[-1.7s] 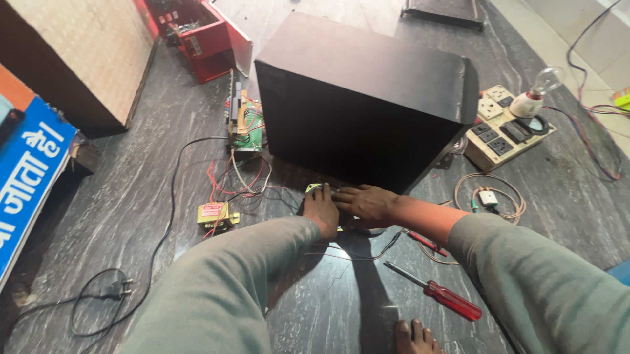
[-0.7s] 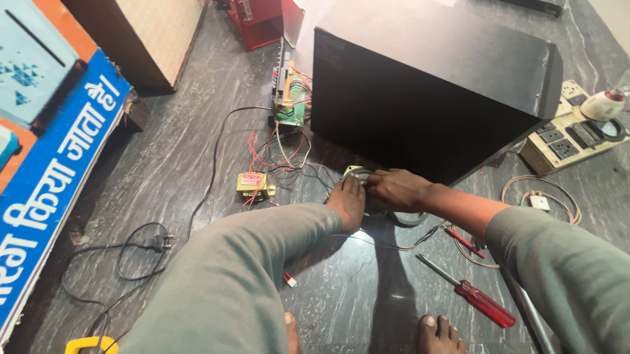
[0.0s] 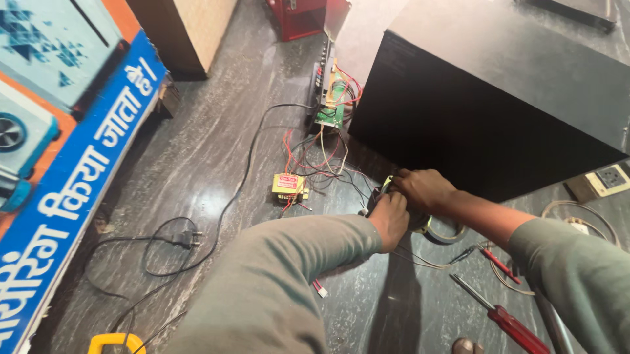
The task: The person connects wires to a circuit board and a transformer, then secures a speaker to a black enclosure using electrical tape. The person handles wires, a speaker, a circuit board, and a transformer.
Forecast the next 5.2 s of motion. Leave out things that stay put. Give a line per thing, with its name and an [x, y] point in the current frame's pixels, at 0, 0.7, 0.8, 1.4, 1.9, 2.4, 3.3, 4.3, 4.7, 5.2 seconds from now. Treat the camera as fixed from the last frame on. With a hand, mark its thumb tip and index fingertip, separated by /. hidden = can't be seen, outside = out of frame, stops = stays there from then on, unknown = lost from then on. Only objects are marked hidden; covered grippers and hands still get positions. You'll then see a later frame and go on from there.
left hand: [393, 232]/[394, 213] [409, 207]/[403, 197] [405, 204]/[399, 197] [393, 165]/[367, 166] [290, 109]/[287, 115] [273, 127]/[270, 131] [266, 132]/[258, 141] [264, 137]/[258, 144] [269, 135]/[262, 140] [269, 135]/[263, 141]
right hand: [403, 193]/[398, 185] [394, 174]/[404, 173] [386, 173]/[399, 170] [372, 145]/[375, 144] [362, 110]/[388, 115] [347, 113]/[360, 115] [347, 122]/[361, 124] [351, 128]/[361, 127] [354, 130]/[363, 129] [352, 136]/[365, 140]

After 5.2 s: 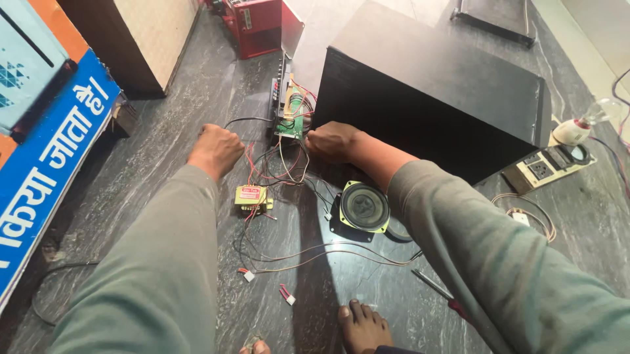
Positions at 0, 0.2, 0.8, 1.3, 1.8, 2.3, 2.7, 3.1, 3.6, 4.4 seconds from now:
left hand: [232, 149]/[226, 155] [234, 147]/[228, 154] [258, 136]/[246, 141] [292, 127]/[284, 139] [333, 144]/[319, 158] [356, 150]/[340, 163] [364, 151]/[346, 165] [372, 158]/[352, 171] [429, 180]/[410, 191] [522, 251]/[508, 254]
right hand: [314, 145]/[327, 149] [309, 143]/[323, 148] [313, 136]/[328, 140] [318, 143]/[336, 144] [339, 144]/[352, 147] [354, 167]/[362, 165] [357, 170]/[366, 168] [361, 173]/[370, 172] [406, 199]/[413, 196] [510, 263]/[522, 263]

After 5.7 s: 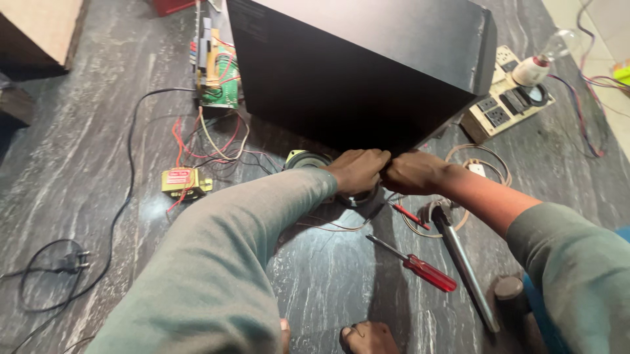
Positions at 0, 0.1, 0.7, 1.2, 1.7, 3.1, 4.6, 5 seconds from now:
left hand: [374, 171]/[380, 163] [365, 169]/[373, 159] [353, 153]/[361, 144] [320, 106]/[322, 104] [294, 100]/[291, 97] [181, 104]/[177, 108] [181, 130]/[181, 131] [226, 109]/[229, 115]
right hand: [389, 182]/[399, 181] [379, 179]/[389, 178] [369, 160]/[379, 158] [330, 129]/[340, 128] [308, 126]/[315, 121] [267, 106]/[273, 99] [242, 95]/[234, 91] [229, 96]/[225, 93]

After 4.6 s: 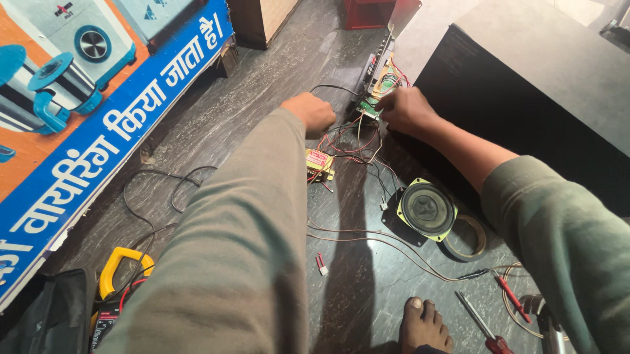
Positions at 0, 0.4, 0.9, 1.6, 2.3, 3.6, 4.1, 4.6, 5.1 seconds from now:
black electrical tape roll: [464, 238] [464, 238] [464, 238] [464, 238] [457, 262] [382, 48] [400, 53] [399, 66] [406, 78]
left hand: [320, 126]/[318, 127] [364, 123]/[362, 129] [360, 122]/[361, 124] [445, 184]/[443, 173] [471, 242]/[483, 239] [366, 63]/[370, 40] [385, 59]/[380, 55] [380, 67]/[375, 54] [393, 79]/[388, 68]
right hand: [383, 117]/[377, 111] [369, 113]/[366, 110] [363, 111]/[360, 113] [438, 195]/[435, 184] [454, 261]/[458, 258] [383, 80]/[376, 72] [400, 88]/[392, 72] [398, 96]/[395, 76] [415, 99]/[406, 90]

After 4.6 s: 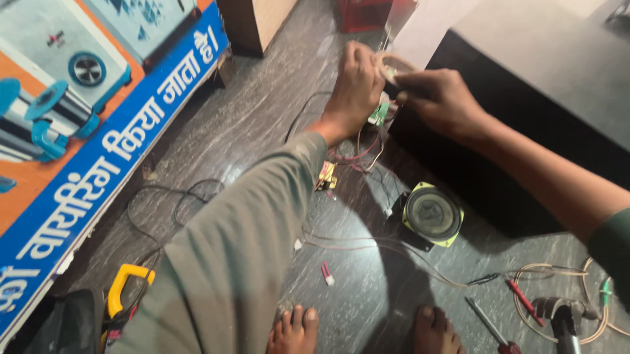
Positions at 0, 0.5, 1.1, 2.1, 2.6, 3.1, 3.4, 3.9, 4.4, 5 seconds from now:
black electrical tape roll: [396, 72] [403, 83] [403, 91] [420, 118] [400, 122] [396, 122] [396, 122] [391, 123] [400, 149] [409, 155]
left hand: [378, 69]/[372, 56] [392, 81]/[386, 69] [391, 81]/[385, 80] [348, 92]/[346, 92] [383, 111]/[382, 114] [383, 109]/[381, 111] [360, 95]/[360, 98] [349, 111]/[344, 112] [339, 121]/[333, 124] [330, 126]/[327, 126]
right hand: [397, 98]/[394, 78] [415, 100]/[405, 92] [414, 105]/[406, 100] [419, 116]/[408, 114] [400, 123]/[392, 121] [400, 125]/[392, 124] [400, 124]/[394, 123] [397, 124]/[395, 131] [396, 137]/[395, 149] [417, 145]/[411, 153]

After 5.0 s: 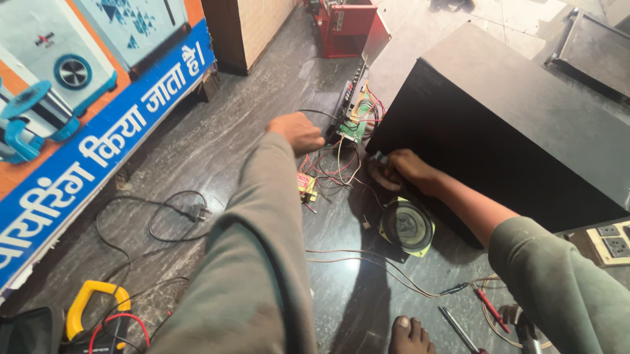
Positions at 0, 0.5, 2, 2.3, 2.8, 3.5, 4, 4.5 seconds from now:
black electrical tape roll: [384, 172] [380, 179] [369, 174] [369, 173] [367, 175] [376, 158] [359, 146] [352, 138]
left hand: [309, 144]/[306, 144] [345, 124]/[340, 125] [344, 147]/[336, 146] [344, 141]/[336, 142] [338, 135]/[336, 138] [341, 134]/[337, 139] [341, 133]/[340, 131] [347, 139]/[345, 136]
right hand: [390, 164]/[385, 172] [374, 174]/[380, 170] [361, 178]/[373, 169] [361, 177]/[372, 168] [359, 177]/[370, 170] [368, 158]/[379, 153] [353, 135]/[352, 140] [349, 147]/[354, 142]

